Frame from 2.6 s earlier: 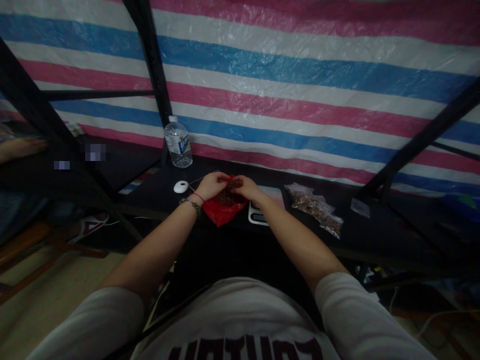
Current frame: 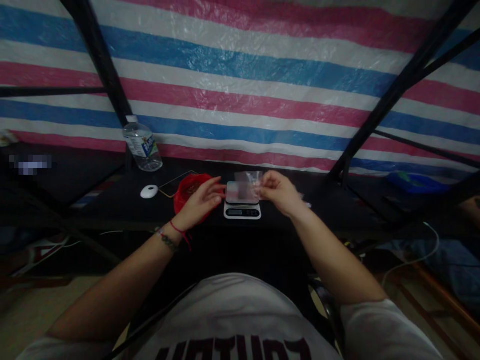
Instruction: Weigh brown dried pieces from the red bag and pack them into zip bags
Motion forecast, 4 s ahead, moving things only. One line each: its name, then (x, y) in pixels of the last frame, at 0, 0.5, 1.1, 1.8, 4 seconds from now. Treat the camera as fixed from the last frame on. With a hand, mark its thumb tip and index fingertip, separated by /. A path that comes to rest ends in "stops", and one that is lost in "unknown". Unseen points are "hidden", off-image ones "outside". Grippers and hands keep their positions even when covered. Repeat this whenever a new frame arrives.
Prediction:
small clear zip bag: (248, 184) (226, 192) (228, 201) (225, 209) (164, 180)
left hand: (221, 197)/(220, 179) (221, 196)/(220, 187) (221, 203)/(221, 186) (229, 222)/(231, 203) (175, 173)/(172, 167)
right hand: (256, 188)/(260, 182) (238, 199)/(235, 196) (238, 208)/(233, 199) (235, 203)/(235, 201) (243, 193)/(244, 184)

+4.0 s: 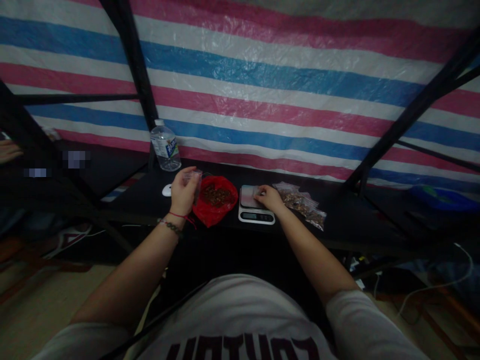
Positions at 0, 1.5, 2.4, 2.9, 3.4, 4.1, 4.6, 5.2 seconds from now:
brown dried piece: (259, 194) (214, 188) hidden hidden hidden hidden hidden hidden
right hand: (257, 197)/(258, 189) (216, 193)/(210, 192) (255, 194)/(254, 184) (230, 195)/(227, 194) (224, 200)/(222, 195) (224, 189)/(222, 181) (229, 192)/(228, 191) (227, 191)/(226, 190)

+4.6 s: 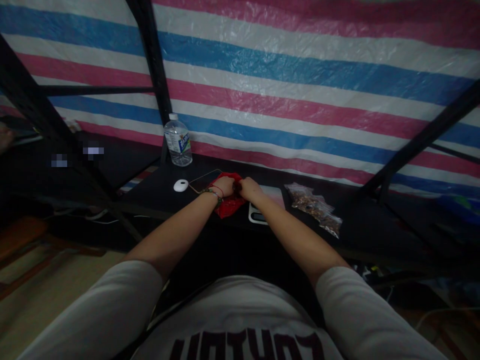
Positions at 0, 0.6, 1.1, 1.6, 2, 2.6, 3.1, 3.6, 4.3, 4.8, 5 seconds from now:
left hand: (236, 189)/(234, 189) (231, 192)/(235, 189) (236, 181)/(241, 172) (226, 187)/(232, 185) (233, 194)/(231, 195) (235, 194)/(233, 193) (237, 189)/(236, 185) (235, 178)/(236, 174) (234, 183)/(234, 183) stops
right hand: (239, 190)/(239, 189) (238, 189)/(237, 188) (236, 189)/(233, 181) (238, 189)/(237, 183) (244, 188)/(240, 187) (239, 190)/(236, 189) (238, 192)/(236, 187) (239, 185)/(237, 176) (237, 192)/(234, 183) stops

